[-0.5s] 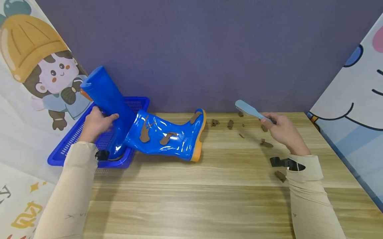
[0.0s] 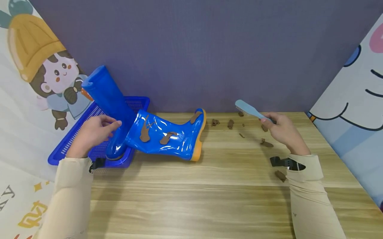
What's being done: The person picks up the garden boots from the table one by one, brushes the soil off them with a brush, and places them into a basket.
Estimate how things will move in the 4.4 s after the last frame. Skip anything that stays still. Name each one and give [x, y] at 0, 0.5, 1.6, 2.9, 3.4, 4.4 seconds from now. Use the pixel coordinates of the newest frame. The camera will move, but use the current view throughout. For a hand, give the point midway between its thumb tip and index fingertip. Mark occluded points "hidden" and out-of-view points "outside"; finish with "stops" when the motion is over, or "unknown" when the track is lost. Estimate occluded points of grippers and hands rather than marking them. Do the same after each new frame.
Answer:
blue rubber boot: [168, 137] [168, 137] [168, 136] [187, 126] [187, 125] [191, 120]
light blue brush: [252, 111] [251, 111] [248, 112] [245, 113] [244, 114] [242, 115]
left hand: [118, 123] [155, 163] [154, 138] [176, 123] [175, 125] [179, 115]
right hand: [264, 118] [263, 118] [261, 121] [257, 121] [257, 122] [254, 122]

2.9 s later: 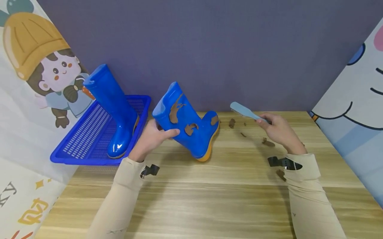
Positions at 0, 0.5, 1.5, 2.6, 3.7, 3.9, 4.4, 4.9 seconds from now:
light blue brush: [247, 112] [246, 113] [244, 114] [222, 121] [217, 125] [218, 125] [226, 121] [228, 121]
left hand: [177, 122] [176, 124] [180, 114] [160, 104] [154, 102] stops
right hand: [259, 120] [259, 121] [256, 121] [233, 131] [227, 137] [229, 136] [235, 132] [236, 133]

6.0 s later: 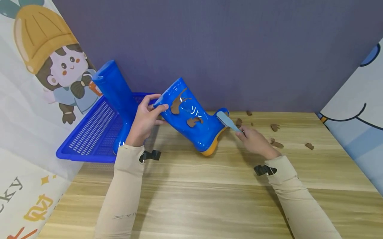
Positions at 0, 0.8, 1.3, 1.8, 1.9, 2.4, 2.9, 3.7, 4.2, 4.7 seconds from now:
light blue brush: [230, 123] [240, 121] [247, 116] [240, 122] [241, 121] [241, 119] [226, 117] [204, 130] [202, 133] [204, 130]
right hand: [240, 135] [248, 133] [254, 129] [248, 133] [249, 133] [249, 130] [237, 130] [217, 142] [214, 146] [217, 143]

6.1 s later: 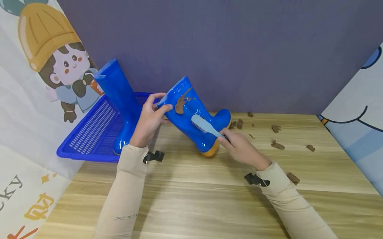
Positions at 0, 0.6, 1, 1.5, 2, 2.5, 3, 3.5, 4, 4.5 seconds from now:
light blue brush: [208, 127] [212, 128] [220, 124] [231, 124] [237, 120] [236, 118] [227, 112] [203, 114] [188, 117] [190, 121]
right hand: [221, 141] [225, 140] [232, 137] [243, 136] [249, 131] [248, 130] [237, 127] [216, 127] [202, 130] [202, 134]

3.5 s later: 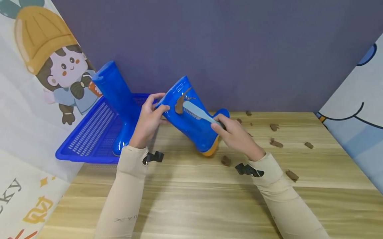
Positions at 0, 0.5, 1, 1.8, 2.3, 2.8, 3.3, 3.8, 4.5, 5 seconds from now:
light blue brush: [201, 114] [187, 117] [189, 121] [198, 112] [199, 111] [196, 110] [194, 115] [200, 110] [209, 106] [211, 106]
right hand: [214, 126] [201, 130] [201, 134] [207, 126] [210, 125] [208, 124] [206, 129] [211, 123] [216, 120] [218, 120]

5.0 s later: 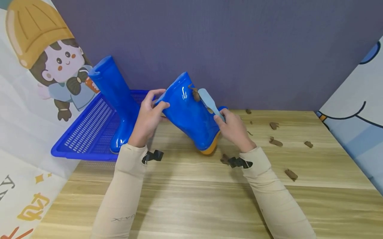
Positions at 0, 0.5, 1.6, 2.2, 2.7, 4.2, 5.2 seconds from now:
blue rubber boot: [193, 115] [193, 115] [193, 115] [192, 115] [193, 115] [192, 114] [182, 120]
light blue brush: [211, 104] [213, 99] [210, 102] [213, 103] [216, 104] [231, 97] [229, 96]
left hand: [167, 96] [167, 95] [167, 95] [167, 95] [167, 95] [167, 97] [158, 89]
right hand: [218, 118] [220, 113] [219, 117] [222, 118] [224, 117] [237, 109] [235, 109]

